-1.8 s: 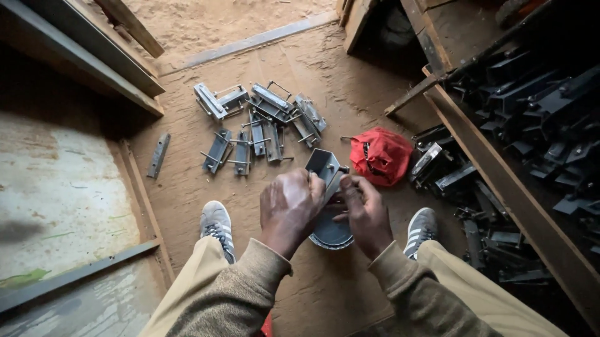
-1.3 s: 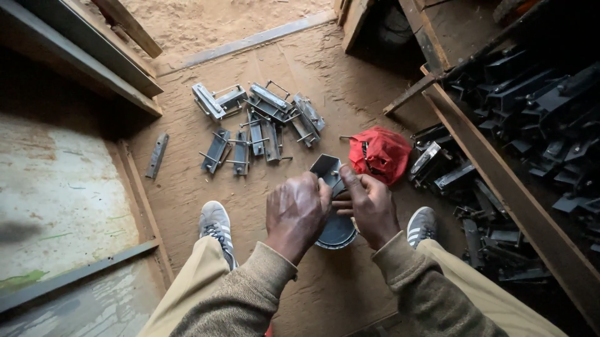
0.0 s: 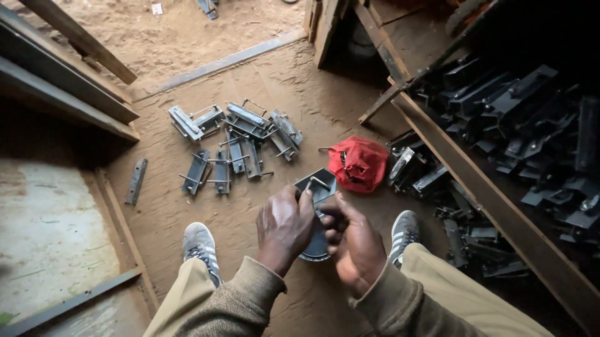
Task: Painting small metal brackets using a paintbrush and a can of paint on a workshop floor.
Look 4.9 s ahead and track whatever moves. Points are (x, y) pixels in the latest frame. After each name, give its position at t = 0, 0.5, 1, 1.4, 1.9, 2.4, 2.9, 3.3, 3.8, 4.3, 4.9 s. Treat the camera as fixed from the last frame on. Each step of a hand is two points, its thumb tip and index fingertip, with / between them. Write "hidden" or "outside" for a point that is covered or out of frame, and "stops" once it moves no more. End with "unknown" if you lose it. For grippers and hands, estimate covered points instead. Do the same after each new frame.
grey metal bracket with bolts: (317, 188) (315, 188) (332, 197) (334, 195) (342, 199) (374, 182) outside outside outside outside hidden
left hand: (307, 193)/(298, 207) (313, 195)/(307, 205) (322, 201)/(316, 205) (323, 201)/(319, 204) (332, 206)/(335, 207) (330, 195)/(329, 190) (331, 191)/(328, 194) (331, 193)/(326, 198) (339, 195)/(334, 197) (318, 195)/(312, 199) (269, 170)/(270, 177)
right hand: (344, 196)/(327, 207) (369, 175)/(356, 195) (348, 184)/(330, 201) (353, 183)/(336, 199) (352, 181)/(338, 203) (375, 168)/(372, 179) outside outside outside (444, 259)/(436, 230) (344, 232)/(354, 225)

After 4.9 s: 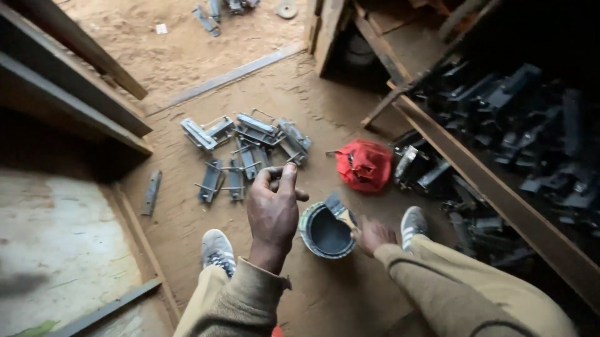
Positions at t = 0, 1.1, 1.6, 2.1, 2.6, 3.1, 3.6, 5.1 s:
paintbrush with pale wooden handle: (343, 213) (372, 164) (346, 183) (350, 184) (353, 150) (409, 208) (472, 274) (418, 293)
metal angle bracket with two holes: (263, 159) (263, 159) (263, 159) (257, 156) (264, 164) (327, 209) (452, 316) outside
left hand: (293, 167)/(292, 174) (227, 160)/(229, 167) (267, 174)/(257, 179) (272, 169)/(267, 180) (268, 181)/(270, 180) (320, 234)/(324, 232) outside outside
right hand: (353, 231)/(363, 225) (361, 192)/(355, 187) (368, 205)/(359, 204) (381, 205)/(369, 207) (374, 177)/(361, 167) (386, 232)/(380, 224) (439, 329)/(430, 302) outside

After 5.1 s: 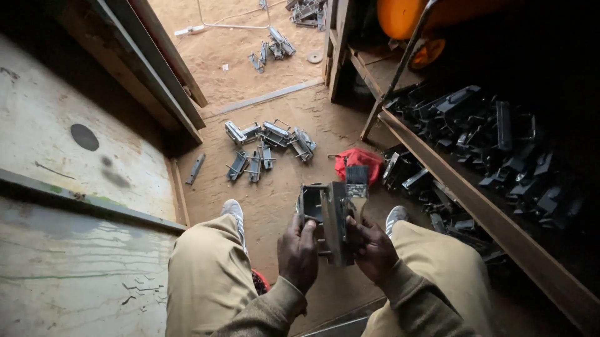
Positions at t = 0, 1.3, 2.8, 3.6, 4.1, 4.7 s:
paintbrush with pale wooden handle: (356, 195) (345, 199) (330, 218) (314, 217) (344, 187) (349, 185)
metal angle bracket with two holes: (333, 223) (326, 221) (321, 231) (317, 233) (330, 210) (332, 205)
metal clamp bar with long bolts: (303, 208) (310, 206) (301, 222) (277, 241) hidden hidden
red plastic basket of nuts and bolts: (257, 284) (257, 284) (257, 284) (257, 284) (234, 309) (239, 300)
left hand: (310, 223)/(318, 225) (311, 217)/(317, 232) (323, 230)/(318, 236) (293, 242)/(290, 247) (264, 281)/(243, 304) (244, 247)/(227, 258)
right hand: (353, 221)/(348, 219) (336, 216)/(335, 224) (324, 229)/(323, 231) (325, 235)/(330, 235) (339, 206)/(336, 211) (342, 201)/(336, 205)

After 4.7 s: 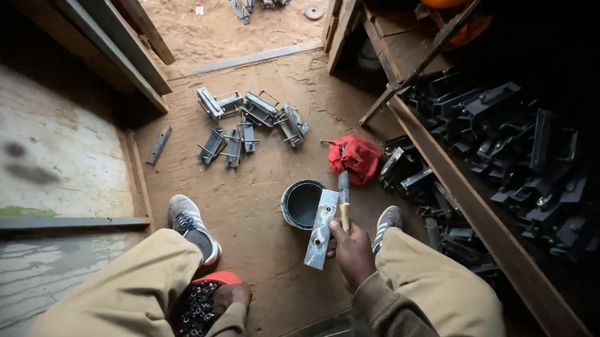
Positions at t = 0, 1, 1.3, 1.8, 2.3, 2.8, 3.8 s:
paintbrush with pale wooden handle: (344, 201) (360, 206) (364, 194) (362, 194) (355, 192) (377, 188) (334, 209)
metal angle bracket with two holes: (322, 228) (337, 229) (339, 216) (338, 216) (326, 213) (339, 206) (315, 210)
red plastic basket of nuts and bolts: (208, 304) (258, 263) (270, 265) stops
left hand: (214, 240)/(194, 253) (292, 235)/(282, 245) (284, 257)/(279, 263) (275, 269)/(273, 266) (299, 239)/(302, 248) (310, 231)/(312, 216) (291, 178)/(306, 190)
right hand: (334, 223)/(326, 226) (349, 223)/(343, 229) (351, 213)/(345, 215) (350, 212)/(344, 214) (341, 212)/(338, 212) (357, 208)/(351, 209) (325, 224)/(326, 225)

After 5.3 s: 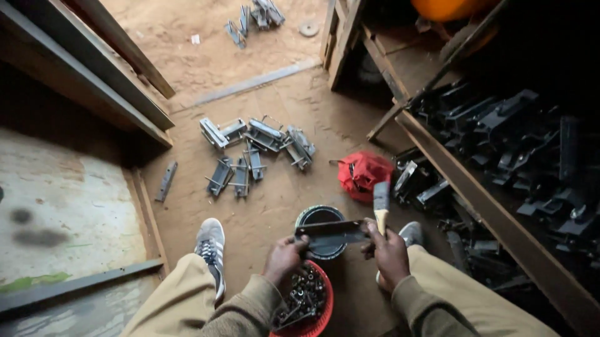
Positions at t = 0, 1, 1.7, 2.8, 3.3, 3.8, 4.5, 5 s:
paintbrush with pale wooden handle: (381, 210) (344, 239) (337, 234) (317, 247) (330, 246) (307, 242) (322, 238) (336, 244)
metal angle bracket with two holes: (330, 233) (285, 246) (288, 249) (288, 251) (287, 248) (288, 247) (287, 248) (284, 242)
left hand: (305, 237)/(308, 245) (270, 252)/(275, 262) (271, 263)/(277, 268) (271, 260)/(270, 266) (272, 258)/(273, 261) (267, 256)/(269, 258) (266, 256)/(267, 257) (267, 250)/(268, 253)
right hand: (372, 228)/(366, 228) (343, 240)/(344, 237) (340, 235)/(341, 232) (334, 234)/(328, 240) (338, 238)/(336, 248) (319, 237)/(313, 239) (331, 226)/(329, 239) (346, 240)/(343, 244)

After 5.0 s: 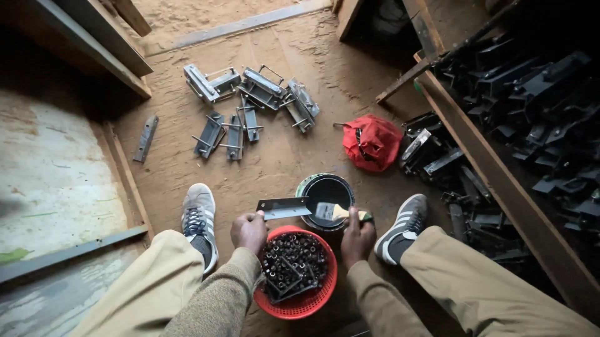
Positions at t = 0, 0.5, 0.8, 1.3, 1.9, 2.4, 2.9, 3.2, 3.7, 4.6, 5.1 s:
paintbrush with pale wooden handle: (341, 213) (337, 197) (298, 199) (288, 199) (320, 207) (318, 205) (291, 202) (336, 204) (297, 192) (296, 181) (297, 194)
metal angle bracket with two holes: (283, 208) (285, 208) (280, 204) (281, 203) (285, 203) (283, 202) (284, 202) (284, 200) (286, 198) stops
left hand: (265, 216)/(265, 220) (266, 217)/(268, 221) (266, 211)/(273, 214) (264, 208)/(272, 216) (264, 210)/(272, 217) (263, 209)/(271, 217) (259, 207)/(269, 218) (264, 208)/(270, 214) (261, 200)/(269, 206) (271, 196)/(281, 208) (271, 198)/(277, 208)
right hand: (353, 209)/(349, 212) (351, 199)/(347, 196) (312, 205)/(309, 201) (300, 205)/(299, 200) (317, 219)/(315, 215) (325, 212)/(323, 207) (300, 217)/(296, 213) (337, 211)/(336, 209) (306, 197)/(304, 189) (305, 189)/(301, 182) (312, 199)/(309, 195)

